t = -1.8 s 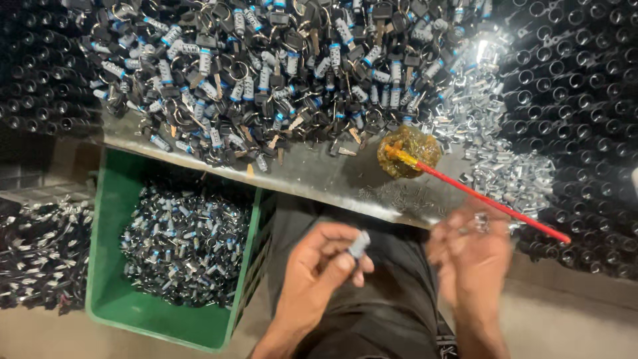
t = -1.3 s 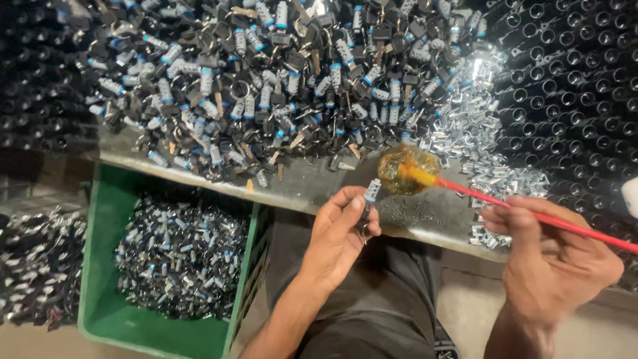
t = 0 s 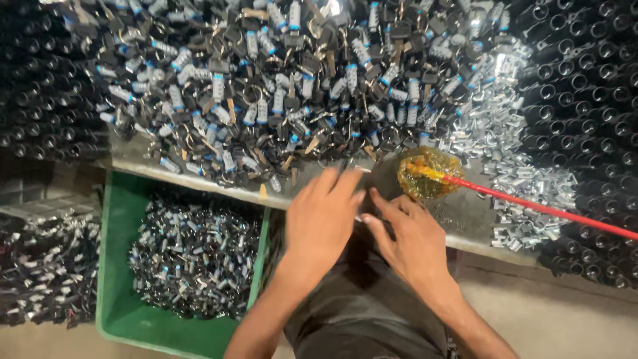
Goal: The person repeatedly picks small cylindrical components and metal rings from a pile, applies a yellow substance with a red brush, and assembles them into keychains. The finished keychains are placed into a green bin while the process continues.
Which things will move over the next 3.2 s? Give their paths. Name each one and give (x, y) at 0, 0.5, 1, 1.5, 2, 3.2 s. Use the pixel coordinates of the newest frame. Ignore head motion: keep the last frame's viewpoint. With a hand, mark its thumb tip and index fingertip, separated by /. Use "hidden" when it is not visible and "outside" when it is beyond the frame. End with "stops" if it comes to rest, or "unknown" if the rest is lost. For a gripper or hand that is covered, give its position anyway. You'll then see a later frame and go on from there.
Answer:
left hand: (351, 200)/(348, 181) (339, 241)/(341, 227) (366, 239)/(366, 244) (354, 231)/(354, 222) (366, 220)/(361, 222) (324, 209)/(316, 199)
right hand: (366, 222)/(372, 194) (370, 246)/(370, 238) (375, 249)/(378, 241) (376, 241)/(379, 233) (373, 236)/(377, 228) (365, 259)/(370, 256)

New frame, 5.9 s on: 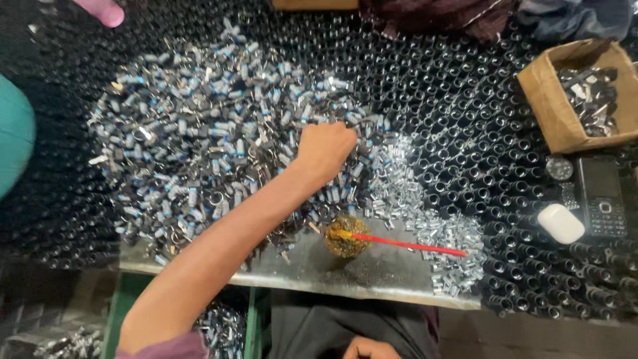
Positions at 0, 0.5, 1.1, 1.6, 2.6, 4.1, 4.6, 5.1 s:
red-handled brush: (401, 244) (401, 244) (401, 244) (401, 244) (426, 253) (426, 261) stops
grey lock cylinder with keys: hidden (255, 169) (337, 321) (344, 339) (348, 273) hidden hidden hidden
grey lock cylinder with keys: hidden hidden hidden hidden hidden (259, 192) (306, 300) (333, 321)
left hand: (343, 142)/(346, 142) (264, 166)/(267, 164) (331, 332)/(339, 319) (335, 338)/(349, 326) (331, 284)/(343, 276) (261, 192)/(250, 187) (294, 288)/(315, 297) (327, 327)/(338, 315)

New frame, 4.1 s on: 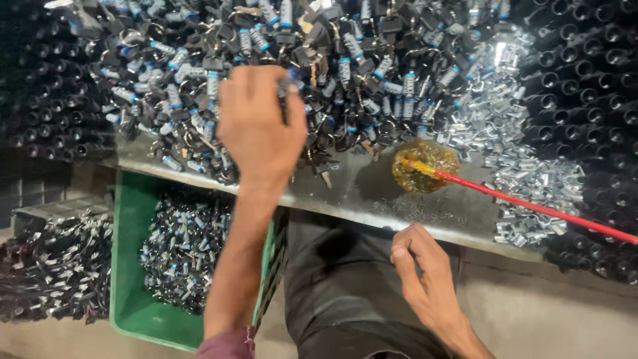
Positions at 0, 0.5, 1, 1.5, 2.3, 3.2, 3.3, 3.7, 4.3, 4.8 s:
red-handled brush: (523, 203) (523, 203) (523, 203) (523, 203) (524, 200) (464, 198) stops
grey lock cylinder with keys: (291, 82) (343, 228) (365, 248) (368, 253) (395, 193) (260, 266) hidden hidden hidden hidden
grey lock cylinder with keys: hidden (300, 115) (300, 115) (300, 115) (300, 115) (300, 115) (300, 115) (311, 153) (329, 212) (372, 242)
left hand: (293, 83)/(280, 72) (330, 213)/(353, 224) (359, 255)/(370, 242) (359, 259)/(374, 247) (380, 203)/(388, 193) (272, 262)/(277, 255) (241, 250)/(237, 239) (301, 118)/(296, 111) (317, 202)/(344, 203) (366, 249)/(374, 241)
right hand: (394, 249)/(398, 256) (387, 257)/(393, 250) (374, 262)/(379, 255) (379, 266)/(385, 257) (522, 195)/(523, 193) (397, 246)/(394, 224) (370, 236)/(370, 210) (355, 226)/(353, 198) (384, 249)/(388, 241) (381, 253)/(387, 246)

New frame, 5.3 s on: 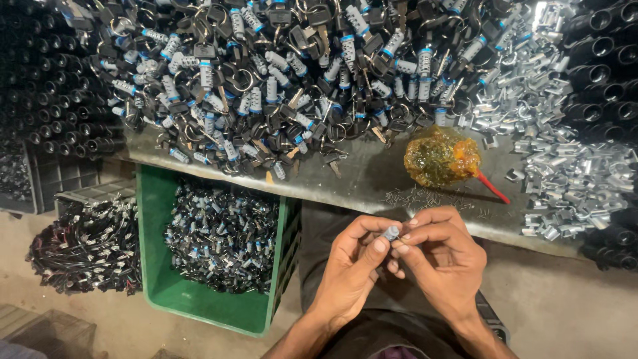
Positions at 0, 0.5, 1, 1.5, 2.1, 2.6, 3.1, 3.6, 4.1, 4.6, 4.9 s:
red-handled brush: (490, 185) (490, 185) (580, 205) (586, 233) (566, 169) stops
grey lock cylinder with keys: (390, 234) (393, 249) (376, 235) (422, 189) (245, 214) hidden hidden hidden hidden hidden hidden
grey lock cylinder with keys: hidden hidden hidden hidden hidden hidden hidden hidden hidden (285, 92) (240, 124)
left hand: (384, 240)/(395, 229) (383, 248)/(398, 240) (364, 240)/(373, 229) (402, 195)/(417, 188) (239, 228)/(248, 230) (318, 223)/(322, 218) (376, 234)/(377, 233) (377, 207)/(374, 212) (333, 186)/(329, 170) (285, 120)/(286, 107) (240, 124)/(242, 115)
right hand: (401, 246)/(408, 239) (422, 253)/(428, 215) (581, 209)/(569, 198) (622, 233)/(604, 230) (442, 223)/(439, 202) (380, 215)/(390, 176) (391, 239)/(393, 230) (390, 225)/(390, 218) (409, 251)/(418, 248) (408, 236)/(416, 234) (428, 176)/(439, 170)

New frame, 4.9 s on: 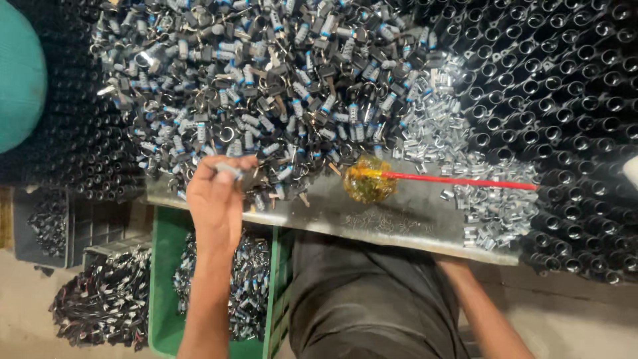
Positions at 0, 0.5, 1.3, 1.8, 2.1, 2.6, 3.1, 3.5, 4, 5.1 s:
red-handled brush: (445, 179) (445, 179) (445, 179) (445, 179) (445, 179) (445, 179) (459, 207) (466, 208) (457, 214) (457, 214)
grey lock cylinder with keys: (230, 172) (291, 261) (351, 250) (343, 254) (348, 265) (352, 252) (373, 207) (378, 213) hidden hidden
grey lock cylinder with keys: hidden hidden (291, 177) (291, 177) (291, 177) (291, 177) (291, 177) (291, 177) (291, 177) (332, 240)
left hand: (230, 171)/(233, 165) (288, 257)/(304, 257) (350, 260)/(355, 257) (337, 260)/(350, 248) (343, 270)/(355, 262) (344, 262)/(351, 249) (358, 215)/(371, 210) (360, 220)/(375, 216) (264, 282)/(268, 268) (325, 240)/(338, 233)
right hand: (403, 211)/(414, 206) (427, 207)/(432, 202) (415, 312)/(423, 306) (356, 268)/(361, 261) (354, 275)/(360, 270) (450, 231)/(474, 201) (505, 215)/(503, 208) (504, 216)/(500, 214) (390, 271)/(387, 249) (373, 265)/(377, 261)

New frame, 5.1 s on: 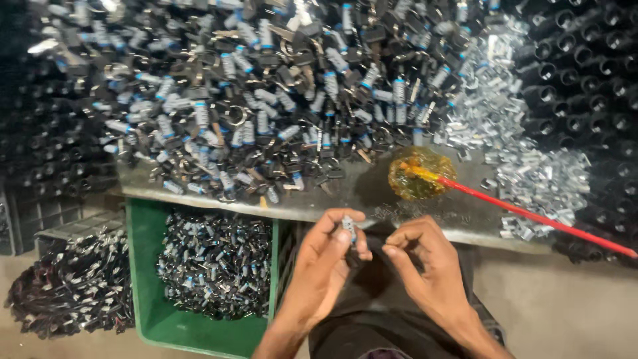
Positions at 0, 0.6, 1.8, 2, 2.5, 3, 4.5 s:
red-handled brush: (520, 211) (520, 211) (532, 198) (515, 197) stops
grey lock cylinder with keys: (349, 229) (375, 245) (396, 199) (276, 264) hidden hidden hidden
left hand: (342, 230)/(354, 220) (366, 249)/(381, 240) (376, 206)/(390, 199) (266, 258)/(288, 241) (267, 231)/(267, 227) (354, 240)/(357, 234) (288, 165)/(282, 148)
right hand: (388, 250)/(393, 246) (383, 258)/(389, 249) (527, 187)/(524, 183) (438, 241)/(433, 224) (373, 232)/(376, 202) (375, 244)/(376, 232) (390, 245)/(395, 243)

